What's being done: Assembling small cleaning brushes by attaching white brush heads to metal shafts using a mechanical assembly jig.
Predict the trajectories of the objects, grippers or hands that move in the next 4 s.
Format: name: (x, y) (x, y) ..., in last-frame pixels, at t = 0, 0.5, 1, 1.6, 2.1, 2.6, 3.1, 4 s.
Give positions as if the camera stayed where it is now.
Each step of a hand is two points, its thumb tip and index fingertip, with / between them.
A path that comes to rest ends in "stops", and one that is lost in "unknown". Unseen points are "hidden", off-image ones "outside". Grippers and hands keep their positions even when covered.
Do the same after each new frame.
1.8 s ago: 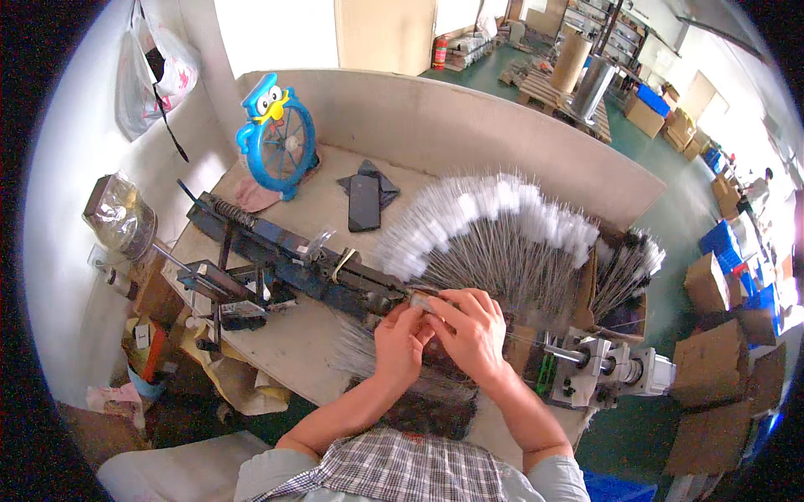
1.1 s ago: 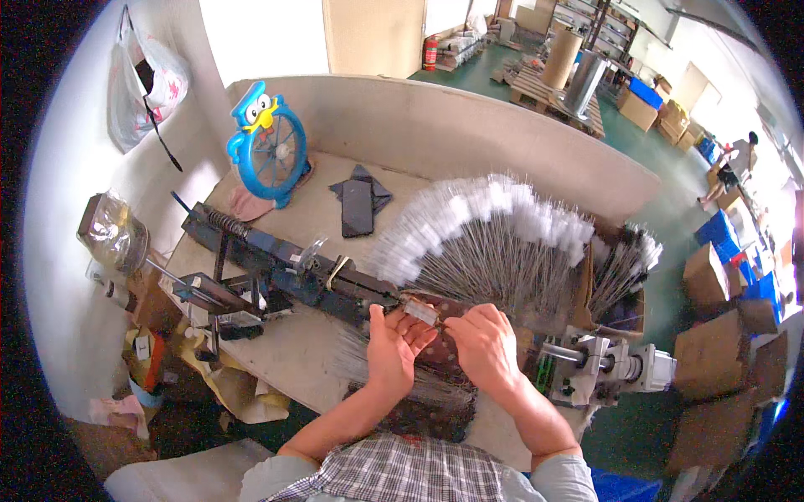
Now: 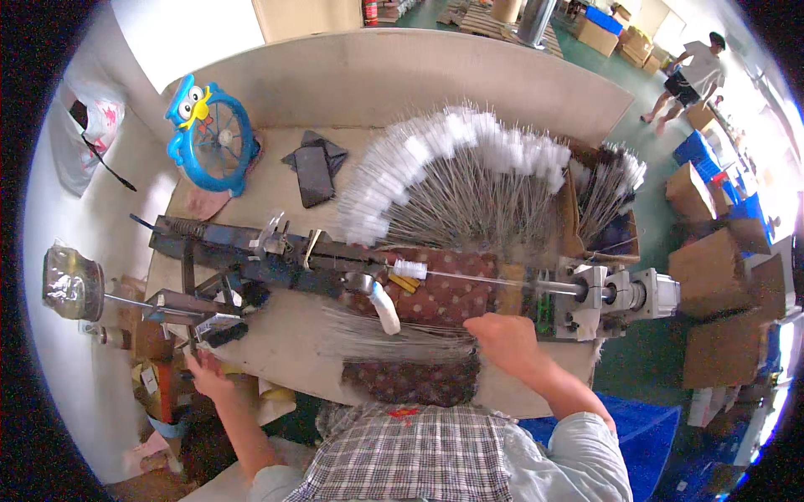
white-bristled wire brush: (411, 270) (411, 270) (411, 270) (432, 177) hidden hidden hidden hidden
white-bristled wire brush: hidden hidden hidden hidden (487, 327) (483, 230) (384, 273) (417, 270)
white clamp lever handle: (384, 309) (384, 309) (384, 309) (384, 309) (384, 309) (384, 309) (302, 293) (379, 306)
left hand: (186, 354)/(197, 350) (345, 311)/(351, 304) (381, 329)/(410, 344) (505, 240)/(505, 234) (443, 337)/(457, 322) (419, 340)/(425, 331) (313, 292)/(335, 305) (384, 292)/(389, 295)
right hand: (480, 334)/(470, 325) (493, 335)/(489, 326) (500, 339)/(496, 332) (497, 349)/(489, 341) (536, 344)/(534, 333) (532, 269)/(529, 261) (418, 282)/(419, 275) (429, 306)/(419, 294)

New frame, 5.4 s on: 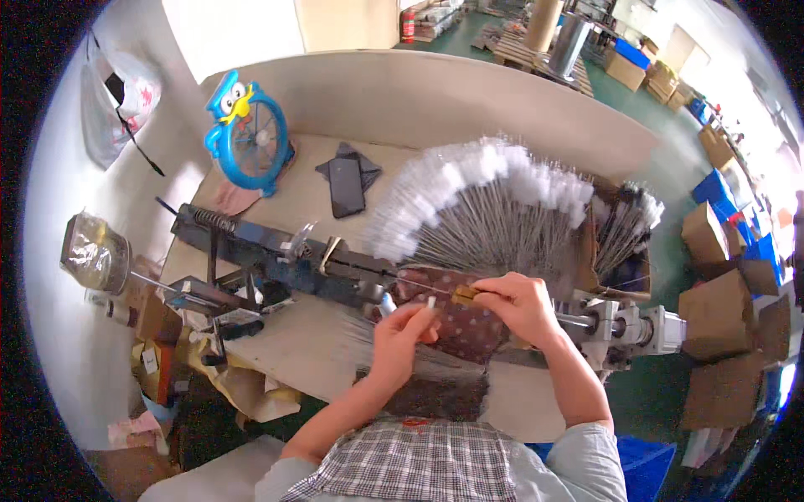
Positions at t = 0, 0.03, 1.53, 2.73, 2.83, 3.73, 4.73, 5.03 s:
white-bristled wire brush: (440, 290) (440, 290) (419, 281) (416, 283) (417, 284) (421, 287) (436, 288) (436, 288)
small yellow bristle holder: (466, 295) (468, 295) hidden hidden hidden (420, 292) stops
left hand: (415, 314)/(420, 316) (435, 310)/(439, 310) (408, 289)/(416, 286) (409, 290)/(418, 284) (409, 289)/(417, 282) (379, 288)/(410, 284) (189, 339)/(205, 341) (225, 344)/(236, 339)
right hand: (484, 299)/(482, 284) (483, 301)/(482, 286) (430, 297)/(431, 277) (430, 298)/(425, 278) (429, 298)/(425, 278) (454, 306)/(455, 297) (491, 365)/(493, 357) (506, 366)/(506, 357)

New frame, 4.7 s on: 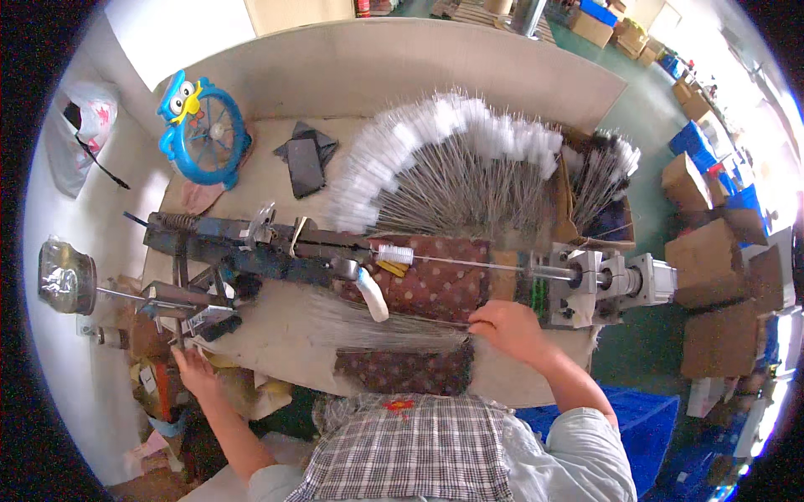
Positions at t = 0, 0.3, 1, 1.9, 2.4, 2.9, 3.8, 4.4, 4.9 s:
white-bristled wire brush: (396, 255) (396, 255) (396, 255) (390, 214) hidden hidden hidden hidden hidden
white-bristled wire brush: hidden hidden hidden hidden (421, 239) (430, 240) (461, 256) (414, 253) (414, 253)
white clamp lever handle: (372, 295) (372, 295) (372, 295) (372, 295) (372, 295) (372, 295) (372, 288) (355, 281) (361, 291)
left hand: (174, 348)/(189, 347) (208, 346)/(218, 339) (293, 296)/(329, 309) (494, 246)/(495, 238) (407, 307)/(405, 296) (418, 315)/(420, 307) (374, 283)/(362, 299) (379, 293)/(364, 284) (238, 300)/(250, 303)
right hand: (474, 329)/(475, 320) (489, 328)/(488, 319) (506, 326)/(500, 319) (536, 251)/(533, 244) (469, 251)/(467, 245) (494, 263)/(493, 254) (375, 248)/(373, 245) (395, 263)/(394, 255) (406, 283)/(393, 271)

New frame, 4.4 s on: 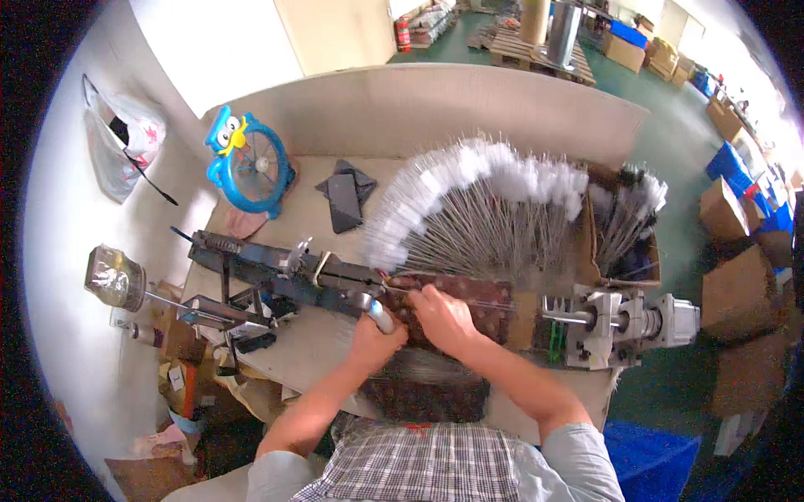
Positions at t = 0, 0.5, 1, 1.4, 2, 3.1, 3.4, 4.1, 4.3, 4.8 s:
white-bristled wire brush: (459, 300) (459, 300) (459, 300) (459, 300) (412, 285) (406, 289) (406, 287) (417, 286) (417, 286) (424, 287)
small yellow bristle holder: hidden (408, 317) (436, 303) (466, 301) (417, 289) hidden hidden hidden hidden (412, 297)
left hand: (405, 328)/(391, 319) (274, 322)/(285, 326) (352, 335)/(356, 337) (447, 306)/(455, 305) (402, 295)/(412, 300) (403, 295)/(405, 299) (401, 296)/(402, 302) (403, 295)/(406, 295) (402, 296)/(405, 293) (396, 294)/(411, 291)
right hand: (421, 302)/(420, 295) (428, 321)/(417, 310) (458, 302)/(447, 290) (480, 303)/(476, 291) (419, 289)/(424, 281) (427, 308)/(423, 292) (415, 307)/(409, 292) (422, 304)/(417, 289) (421, 304)/(416, 288) (435, 302)/(436, 284)

